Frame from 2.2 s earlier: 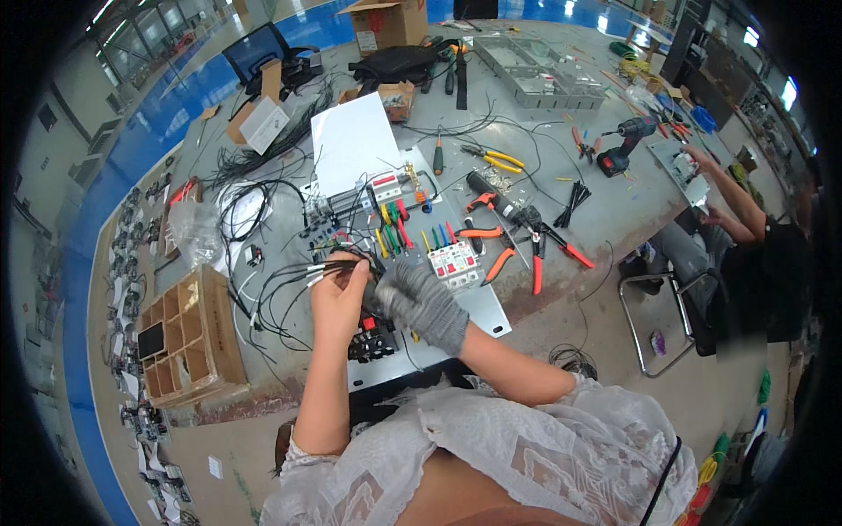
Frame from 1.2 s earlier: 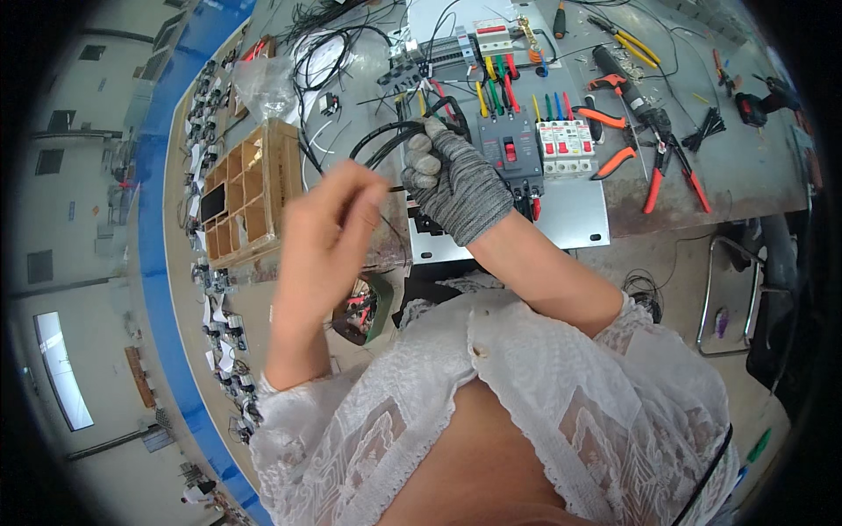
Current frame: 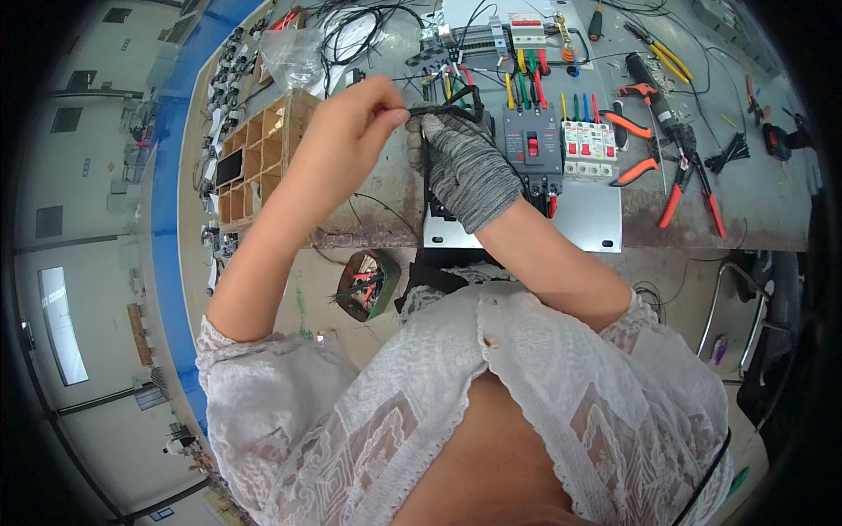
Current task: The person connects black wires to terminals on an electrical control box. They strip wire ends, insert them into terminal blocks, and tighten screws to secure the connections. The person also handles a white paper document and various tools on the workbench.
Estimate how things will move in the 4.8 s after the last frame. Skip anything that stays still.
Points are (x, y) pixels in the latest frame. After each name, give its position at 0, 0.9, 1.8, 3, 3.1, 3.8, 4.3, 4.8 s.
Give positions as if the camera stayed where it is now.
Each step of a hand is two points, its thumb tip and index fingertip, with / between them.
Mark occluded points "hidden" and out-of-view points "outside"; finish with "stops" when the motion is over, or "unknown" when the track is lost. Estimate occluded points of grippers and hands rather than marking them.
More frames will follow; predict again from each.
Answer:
bundle of black wires: (413, 113) (415, 121) (417, 124) (424, 140) (425, 140) (431, 148) (435, 142) (403, 114)
left hand: (401, 120)/(397, 114) (404, 123)/(396, 127) (412, 112)/(406, 127) (407, 140)/(401, 133) (410, 144)/(404, 135) (420, 155)/(413, 146) (419, 150)/(425, 134) (402, 149)/(400, 139)
right hand: (421, 125)/(413, 122) (435, 120)/(428, 118) (442, 125)/(435, 125) (485, 166)/(471, 153) (489, 142)/(476, 129) (462, 145)/(451, 139) (452, 149)/(446, 134) (451, 110)/(458, 107)

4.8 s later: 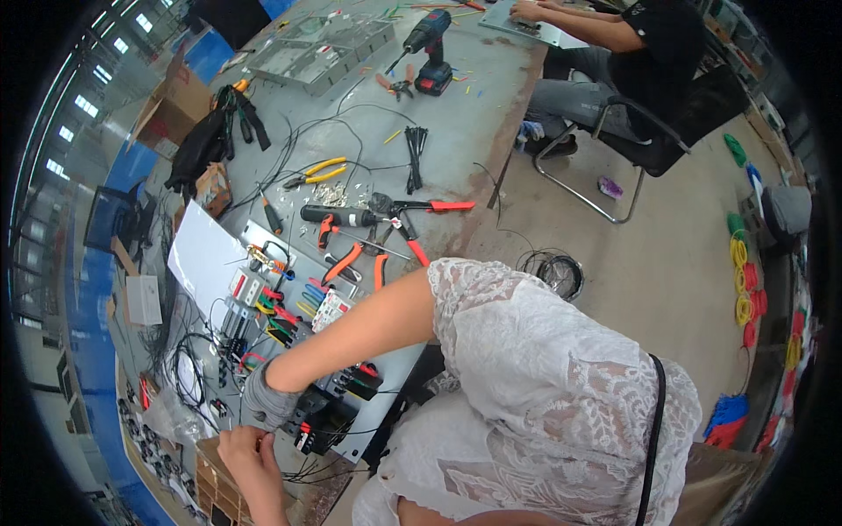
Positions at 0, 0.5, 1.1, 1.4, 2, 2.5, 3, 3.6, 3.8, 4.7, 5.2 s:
bundle of black wires: (247, 423) (261, 424) (256, 445) (257, 441) (257, 444) (257, 446) (258, 445) (276, 404) (282, 394) (259, 420) (305, 386)
left hand: (265, 443)/(257, 442) (252, 440)/(250, 436) (263, 465)/(259, 470) (253, 454)/(256, 455) (259, 458)/(251, 457) (247, 456)/(242, 456) (259, 456)/(253, 453) (267, 413)/(262, 409) (265, 412)/(265, 404) (293, 392)/(296, 385) (298, 394)/(291, 380)
right hand: (265, 390)/(267, 383) (259, 423)/(267, 436) (262, 429)/(258, 433) (266, 432)/(266, 437) (263, 431)/(264, 437) (259, 428)/(259, 434) (265, 440)/(259, 439) (296, 395)/(287, 394) (288, 342)/(280, 342) (317, 366)/(305, 363) (313, 386)/(303, 374)

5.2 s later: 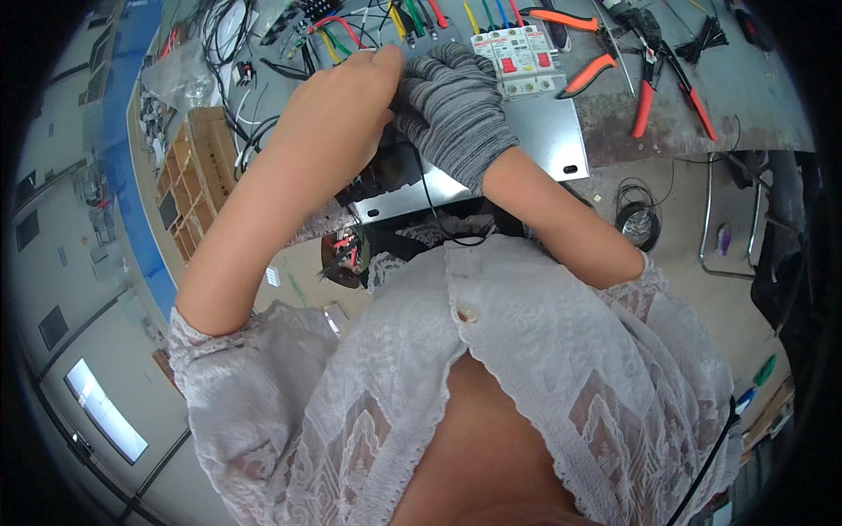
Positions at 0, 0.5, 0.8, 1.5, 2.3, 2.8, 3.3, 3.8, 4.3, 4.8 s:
bundle of black wires: (393, 104) (374, 110) (377, 108) (372, 107) (309, 136) (309, 136) (309, 136) (309, 136) (352, 127) (337, 127)
single black wire: (426, 191) (426, 191) (426, 191) (469, 195) (415, 172) (434, 201) (401, 155) (290, 158) (368, 111) hidden
single black wire: hidden hidden hidden hidden hidden hidden hidden (418, 143) (437, 186) (404, 166)
left hand: (378, 109)/(386, 85) (345, 118)/(352, 105) (346, 117)/(350, 104) (359, 105)/(358, 95) (479, 304)/(509, 300) (443, 260)/(455, 254) (397, 217)/(373, 196) (287, 156)/(275, 150) (343, 135)/(342, 114) (347, 129)/(341, 110)
right hand: (401, 111)/(401, 86) (394, 117)/(395, 92) (417, 108)/(407, 89) (456, 191)/(449, 174) (441, 194)/(432, 183) (432, 225)/(406, 178) (400, 223)/(386, 191) (426, 200)/(414, 171) (440, 162)/(448, 152) (410, 127)/(415, 116)

